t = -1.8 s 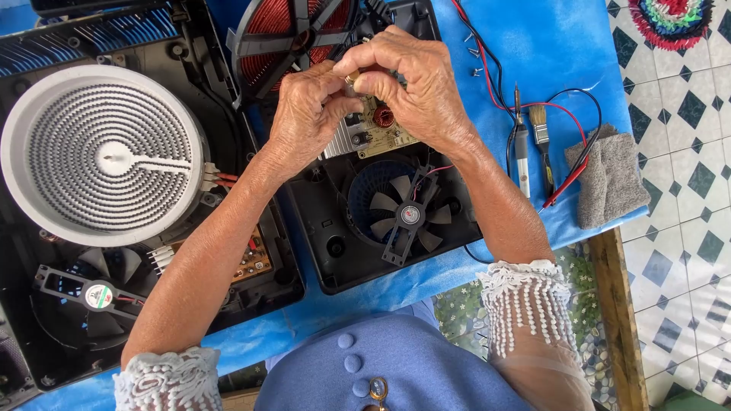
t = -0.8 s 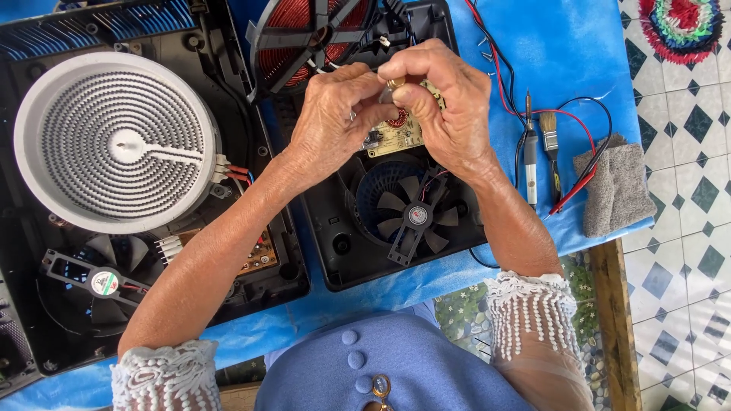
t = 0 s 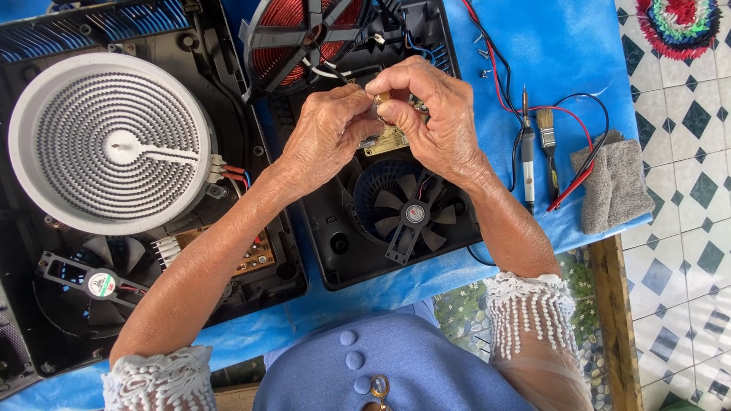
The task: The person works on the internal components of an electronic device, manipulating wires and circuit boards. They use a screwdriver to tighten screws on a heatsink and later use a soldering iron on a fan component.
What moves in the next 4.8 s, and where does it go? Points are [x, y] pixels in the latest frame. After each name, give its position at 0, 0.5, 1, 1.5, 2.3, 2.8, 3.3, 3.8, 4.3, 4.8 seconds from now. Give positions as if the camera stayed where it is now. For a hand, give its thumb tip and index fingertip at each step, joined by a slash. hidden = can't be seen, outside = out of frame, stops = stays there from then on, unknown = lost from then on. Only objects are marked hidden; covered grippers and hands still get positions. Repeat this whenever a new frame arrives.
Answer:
clear screwdriver with brass cap: [383, 99] [377, 109] [380, 104] [384, 104] [379, 118] [381, 104] [375, 97] [376, 103] [368, 109] [345, 111]
left hand: [386, 119]/[380, 118] [383, 119]/[385, 119] [389, 122]/[384, 112] [388, 124]/[379, 118] [381, 123]/[374, 126] [379, 120]/[370, 115] [388, 117]/[376, 118] [362, 117]/[374, 124] [374, 121]/[370, 126] [361, 120]/[361, 122]
right hand: [380, 103]/[375, 88] [375, 109]/[359, 92] [360, 112]/[366, 96] [360, 111]/[387, 104] [378, 117]/[367, 105] [366, 117]/[361, 84] [354, 98]/[380, 94] [355, 107]/[354, 94] [364, 112]/[351, 92] [336, 106]/[335, 99]

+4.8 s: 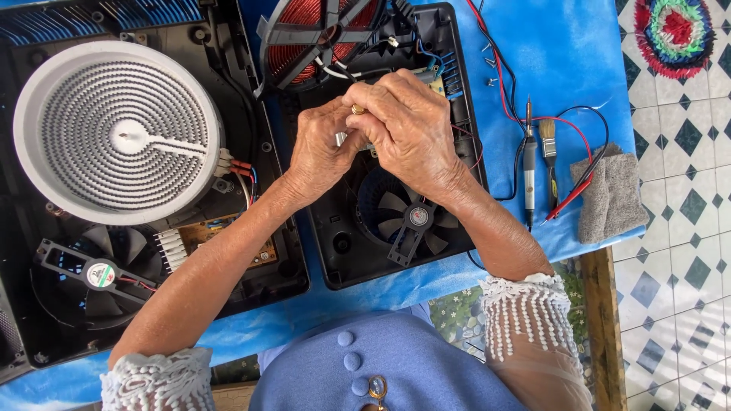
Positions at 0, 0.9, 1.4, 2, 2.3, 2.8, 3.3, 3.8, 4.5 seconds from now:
clear screwdriver with brass cap: [358, 111] [369, 118] [377, 112] [388, 113] [388, 119] [376, 117] [379, 112] [382, 119] [375, 122]
left hand: [372, 121]/[371, 123] [380, 127]/[367, 121] [379, 127]/[388, 114] [389, 122]/[383, 120] [394, 127]/[389, 116] [387, 128]/[384, 119] [388, 125]/[391, 103] [396, 129]/[393, 120] [383, 134]/[381, 130]
right hand: [351, 106]/[349, 98] [374, 110]/[365, 108] [371, 113]/[373, 107] [375, 115]/[387, 107] [379, 129]/[373, 99] [372, 111]/[372, 107] [372, 111]/[375, 104] [375, 117]/[379, 111] [362, 123]/[359, 108]

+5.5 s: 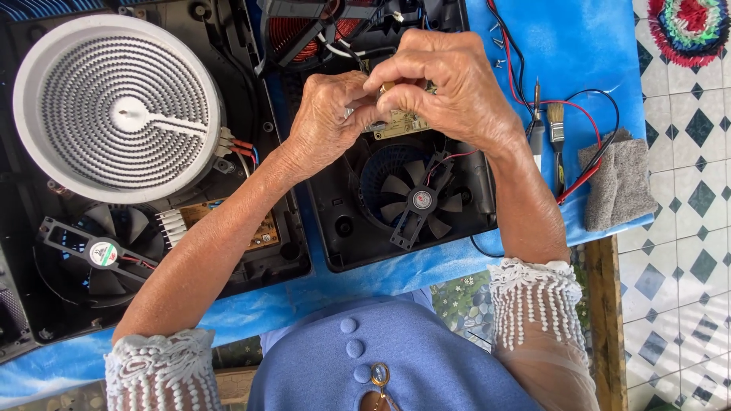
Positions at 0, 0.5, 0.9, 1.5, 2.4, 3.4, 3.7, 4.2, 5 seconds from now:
clear screwdriver with brass cap: [385, 90] [377, 94] [398, 98] [400, 103] [401, 107] [643, 98] [602, 121] [578, 134] [574, 98]
red and black test leads: [522, 99] [522, 99] [522, 99] [522, 99] [522, 99] [522, 99] [522, 99] [549, 55] [546, 49]
left hand: [394, 107]/[389, 107] [389, 107]/[381, 108] [329, 184]/[329, 146] [333, 195]/[316, 168] [325, 180]/[315, 166] [321, 181]/[318, 165] [323, 179]/[320, 163] stops
right hand: [373, 101]/[367, 80] [359, 97]/[361, 86] [388, 96]/[389, 88] [401, 97]/[396, 88] [417, 100]/[412, 80] [635, 86]/[627, 73] [549, 58]/[528, 45] [533, 74]/[531, 61] [519, 50]/[531, 54]

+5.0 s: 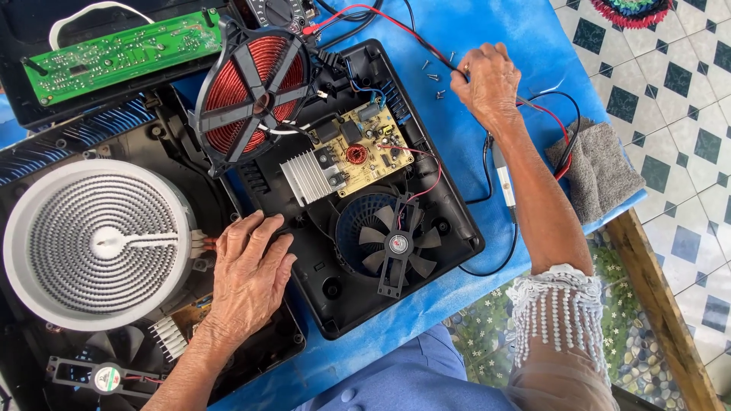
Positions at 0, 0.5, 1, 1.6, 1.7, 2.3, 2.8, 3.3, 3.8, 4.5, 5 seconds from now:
clear screwdriver with brass cap: [520, 103] [532, 90] [517, 107] [501, 112] [501, 114] [333, 197] [291, 239] [304, 223] [321, 209] [318, 200] [317, 184]
red and black test leads: [468, 75] [476, 63] [498, 79] [451, 116] stops
small silver screw: hidden hidden hidden [440, 89] [440, 91] [364, 143] [258, 217] [258, 224] [259, 206] [283, 207] hidden
left hand: [291, 254]/[287, 238] [290, 253]/[288, 237] [290, 254]/[288, 238] [286, 254]/[278, 247] [287, 256]/[277, 249] [251, 219]/[285, 189] [256, 205]/[266, 196] [244, 231]/[247, 231] [244, 231]/[258, 229] [249, 223]/[260, 221] [243, 220]/[246, 212]
right hand: [454, 75]/[466, 75] [461, 63]/[475, 60] [438, 94]/[443, 93] [434, 94]/[434, 91] [433, 93]/[432, 93] [283, 192]/[281, 201] [246, 223]/[232, 217] [260, 207]/[269, 216] [279, 198]/[280, 198] [282, 198]/[288, 204] [306, 197]/[309, 192]

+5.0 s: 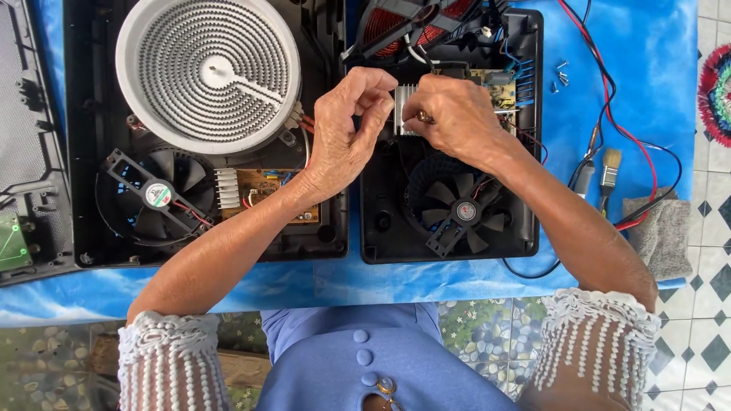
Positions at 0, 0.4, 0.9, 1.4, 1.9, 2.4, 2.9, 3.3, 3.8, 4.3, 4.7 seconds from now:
clear screwdriver with brass cap: [425, 116] [481, 101] [478, 100] [477, 105] [484, 107] [478, 114] [479, 114] [479, 114] [484, 115] [490, 116] hidden
left hand: [385, 100]/[396, 93] [386, 103]/[395, 90] [387, 107]/[399, 101] [388, 110]/[399, 106] [386, 116]/[399, 110] [386, 115]/[397, 108] [393, 120]/[404, 110] [383, 122]/[395, 119] [382, 122]/[395, 123] stops
right hand: [407, 125]/[413, 121] [413, 115]/[422, 129] [413, 116]/[415, 113] [411, 117]/[410, 119] [400, 120]/[417, 121] [411, 123]/[408, 120] [409, 123]/[411, 120] [410, 114]/[409, 122] [415, 117]/[414, 126] [401, 120]/[406, 119] [397, 122]/[401, 111]

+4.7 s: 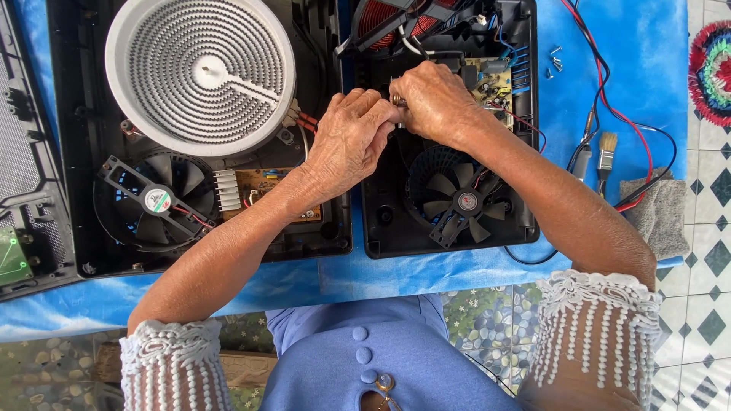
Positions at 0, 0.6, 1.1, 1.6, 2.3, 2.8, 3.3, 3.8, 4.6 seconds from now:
left hand: [383, 119]/[397, 121] [400, 155]/[392, 127] [397, 160]/[393, 122] [389, 162]/[391, 131] [376, 158]/[392, 131] [376, 159]/[392, 131] [377, 156]/[392, 131] [378, 155]/[393, 130] [381, 148]/[393, 125]
right hand: [395, 116]/[398, 104] [396, 112]/[401, 102] [398, 114]/[401, 113] [396, 118]/[405, 115] [394, 117]/[403, 114] [395, 115]/[402, 116] [394, 116]/[402, 116] [395, 116]/[404, 114] [425, 104]/[411, 90]

